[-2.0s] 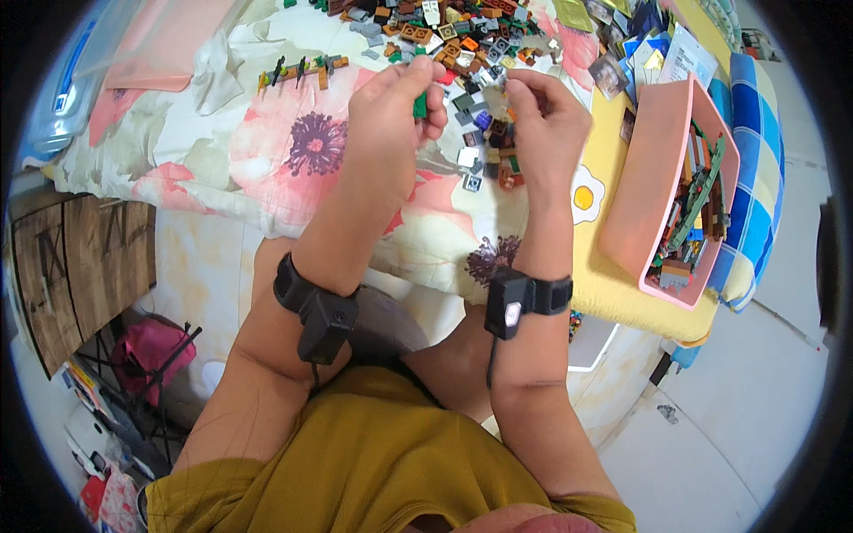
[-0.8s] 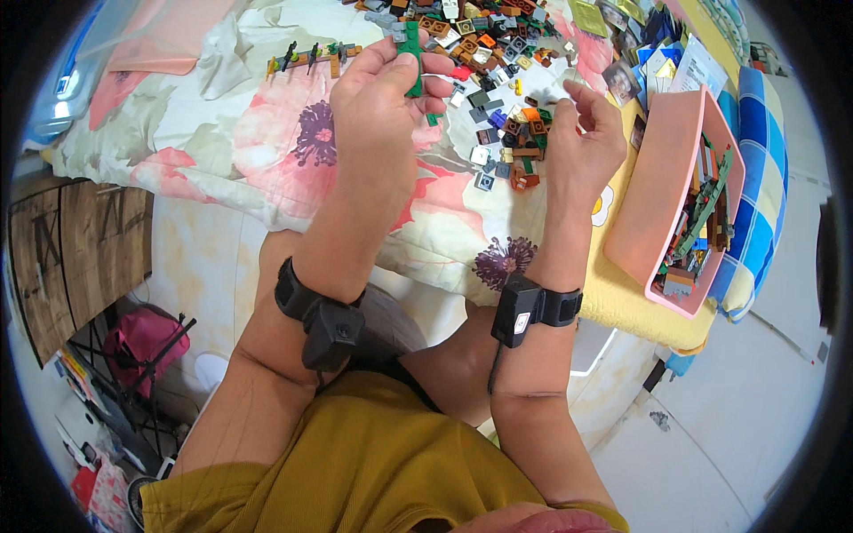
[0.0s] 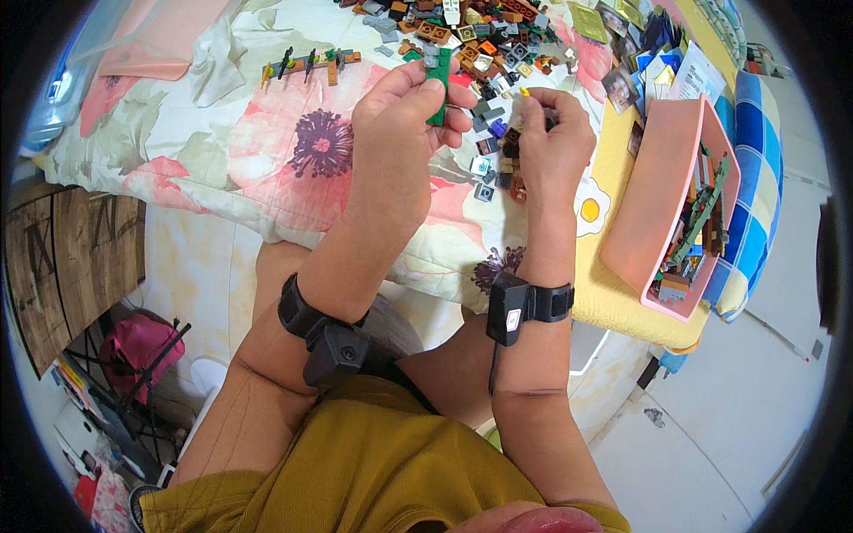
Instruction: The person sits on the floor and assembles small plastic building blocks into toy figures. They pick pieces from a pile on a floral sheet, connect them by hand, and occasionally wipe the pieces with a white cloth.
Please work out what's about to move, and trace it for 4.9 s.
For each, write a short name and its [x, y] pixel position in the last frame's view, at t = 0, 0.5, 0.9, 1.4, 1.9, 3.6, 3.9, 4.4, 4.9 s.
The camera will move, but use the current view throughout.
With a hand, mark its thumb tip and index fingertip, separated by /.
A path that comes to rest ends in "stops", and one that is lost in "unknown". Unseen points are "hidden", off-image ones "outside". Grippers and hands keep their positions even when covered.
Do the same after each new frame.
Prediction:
long green block plate with gray end: [439, 85] [465, 88] [465, 90] [469, 81] [483, 84] [480, 84] [482, 88] [487, 102] [489, 94]
small yellow block: [524, 93] [528, 83] [525, 84] [503, 91] [482, 94] [470, 87] [477, 89] [489, 98] [499, 92]
left hand: [438, 82]/[453, 73] [463, 93]/[477, 86] [462, 90]/[472, 79] [463, 90]/[463, 68] [472, 100]/[477, 75] [480, 91]/[479, 83] [482, 95]/[481, 86] [496, 108]/[498, 98] [498, 97]/[499, 81]
right hand: [530, 104]/[533, 98] [527, 94]/[545, 84] [526, 96]/[546, 78] [514, 96]/[513, 85] [494, 99]/[499, 89] [497, 104]/[498, 101] [501, 106]/[502, 104] [549, 100]/[511, 122] [561, 101]/[517, 102]

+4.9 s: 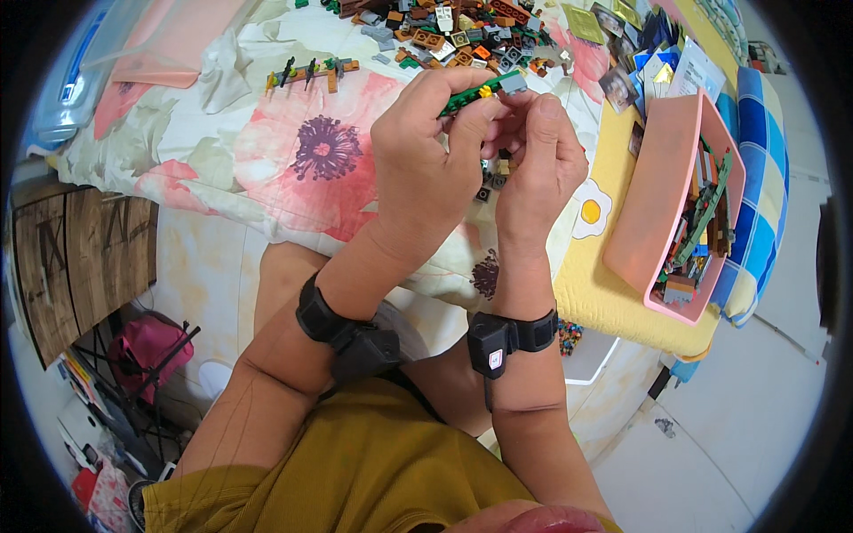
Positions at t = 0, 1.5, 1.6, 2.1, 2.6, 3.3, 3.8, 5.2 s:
long green block plate with gray end: [477, 95] [428, 71] [432, 74] [424, 70] [415, 65] [416, 70] [419, 77] [436, 83]
left hand: [486, 98]/[486, 82] [434, 74]/[436, 66] [437, 76]/[438, 68] [427, 75]/[432, 67] [420, 69]/[428, 69] [414, 74]/[429, 73] [417, 82]/[434, 81] [440, 88]/[449, 84]
right hand: [548, 98]/[506, 102] [538, 80]/[546, 54] [518, 81]/[528, 54] [485, 80]/[500, 49] [507, 101]/[524, 124] [477, 96]/[480, 87] [663, 464]/[668, 485] [516, 97]/[519, 86]

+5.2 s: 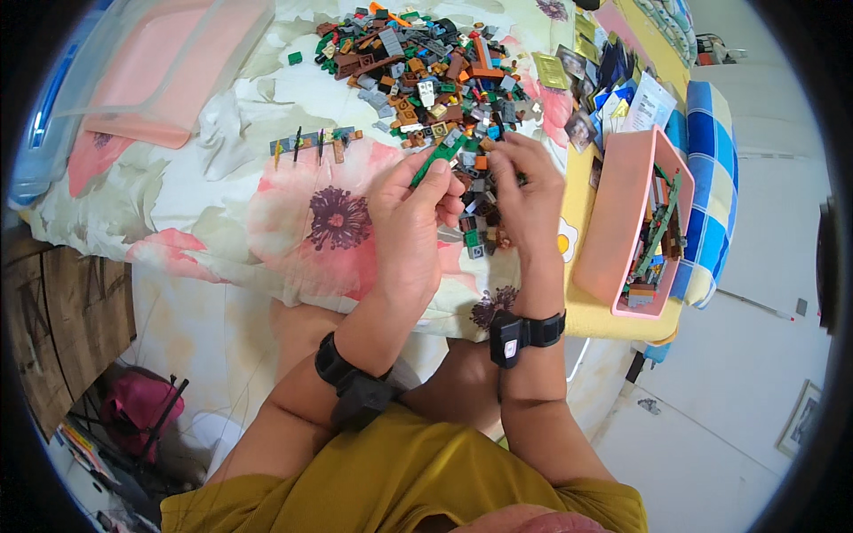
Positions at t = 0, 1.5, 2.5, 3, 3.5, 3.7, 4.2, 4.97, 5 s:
long green block plate with gray end: [439, 156] [467, 161] [476, 173] [476, 173] [482, 175] [486, 179] [491, 180] stops
small brown piece with translucent yellow tip: hidden [526, 168] [492, 178] [524, 182] [523, 184] [530, 181] [533, 180] [522, 182] [521, 183]
left hand: [444, 163]/[448, 155] [458, 164]/[472, 153] [462, 174]/[478, 177] [465, 173]/[475, 171] [474, 182]/[478, 166] [480, 182]/[484, 167] [477, 183]/[486, 174] [486, 181]/[495, 180] [487, 180]/[496, 181]
right hand: [497, 155]/[499, 144] [528, 174]/[515, 167] [495, 190]/[509, 173] [539, 183]/[522, 171] [534, 187]/[519, 181] [536, 187]/[522, 180] [524, 187]/[529, 175] [509, 187]/[522, 179] [509, 188]/[522, 180]

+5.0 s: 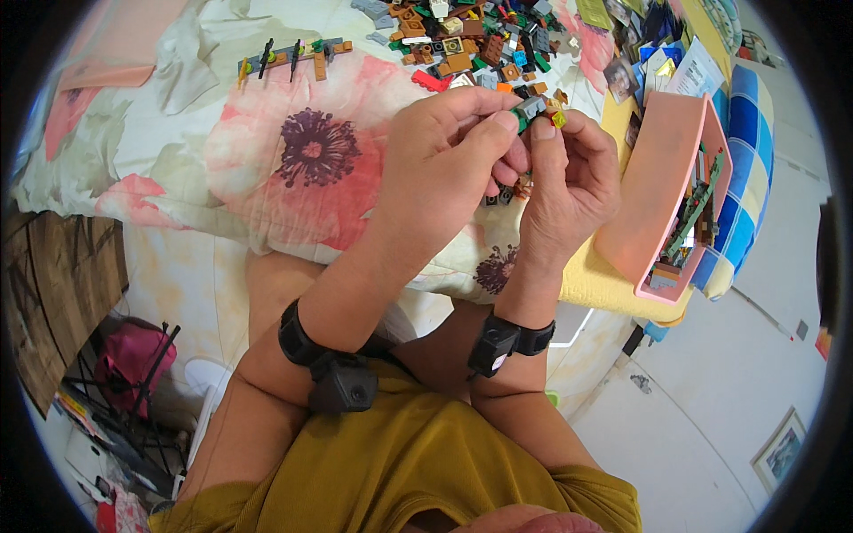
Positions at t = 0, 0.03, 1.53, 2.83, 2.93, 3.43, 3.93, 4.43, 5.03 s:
long green block plate with gray end: [521, 116] [522, 116] [521, 170] [513, 129] [511, 133] [497, 164] [409, 113] [225, 33] [233, 21]
small brown piece with translucent yellow tip: [557, 119] [556, 120] [568, 198] hidden hidden [546, 135] hidden hidden outside
left hand: [512, 108]/[523, 112] [514, 107]/[524, 112] [556, 199]/[564, 146] [553, 144]/[547, 133] [549, 139]/[546, 135] [500, 146]/[519, 122] [416, 93]/[426, 67] [229, 23]/[242, 9] [214, 24]/[226, 15]
right hand: [540, 123]/[558, 115] [540, 124]/[557, 116] [632, 235]/[548, 123] [543, 149]/[559, 135] [541, 150]/[554, 139] [546, 148]/[553, 141] [503, 136]/[509, 117] [444, 142]/[447, 124] [345, 139]/[362, 104]

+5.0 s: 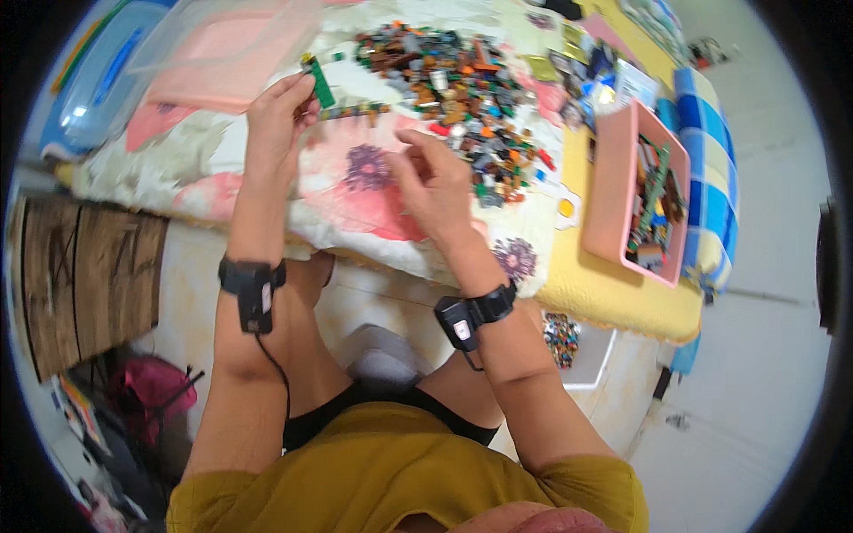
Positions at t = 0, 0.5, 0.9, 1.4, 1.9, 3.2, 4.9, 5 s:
long green block plate with gray end: [320, 83] [527, 130] [680, 202] hidden hidden hidden hidden hidden
white cloth: [280, 115] [280, 115] [280, 115] [280, 115] [274, 119] [561, 166] [517, 162] [519, 161]
left hand: [310, 80]/[314, 78] [469, 127]/[472, 119] [514, 173]/[512, 174] [515, 199]/[509, 197] [512, 244]/[525, 234] [499, 167]/[493, 158] [479, 161]/[483, 150] [481, 161]/[484, 151]
right hand: [390, 160]/[400, 139] [528, 146]/[536, 128] [679, 206]/[684, 200] [686, 178]/[690, 177] [286, 125]/[292, 118] [550, 161]/[556, 162] [502, 163]/[504, 159] [504, 162]/[505, 159]

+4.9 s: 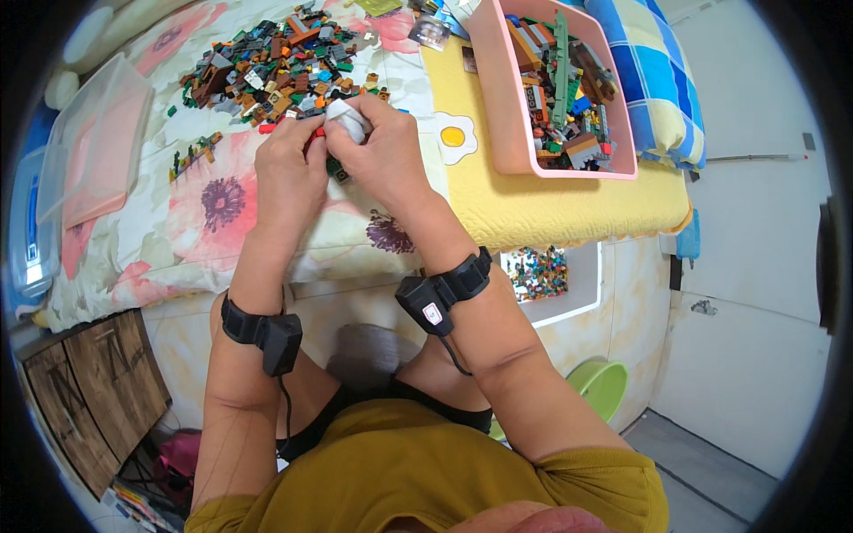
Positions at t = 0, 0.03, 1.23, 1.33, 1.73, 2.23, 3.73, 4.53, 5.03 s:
white cloth: [346, 120] [348, 117] [605, 86] [574, 73] [387, 85] [370, 88] [387, 109] [320, 102] [283, 119]
gray and orange block assembly with black spikes: [195, 156] [195, 156] [195, 156] [195, 156] [195, 156] [195, 156] [195, 156] [214, 139] [215, 141]
small dark gray block: hidden hidden [328, 130] [330, 127] [327, 105] [333, 101] [365, 98] [295, 100] [255, 129]
left hand: [319, 138]/[320, 124] [321, 136]/[321, 124] [327, 139]/[320, 131] [331, 136]/[324, 129] [327, 115]/[322, 106] [327, 109]/[346, 110] [148, 167]/[145, 144] [198, 161]/[193, 146] [199, 163]/[195, 147]
right hand: [334, 129]/[342, 122] [337, 127]/[344, 120] [599, 74]/[603, 73] [577, 62]/[581, 60] [389, 78]/[392, 67] [366, 77]/[363, 86] [374, 78]/[367, 86] [300, 81]/[298, 88] [260, 109]/[263, 115]

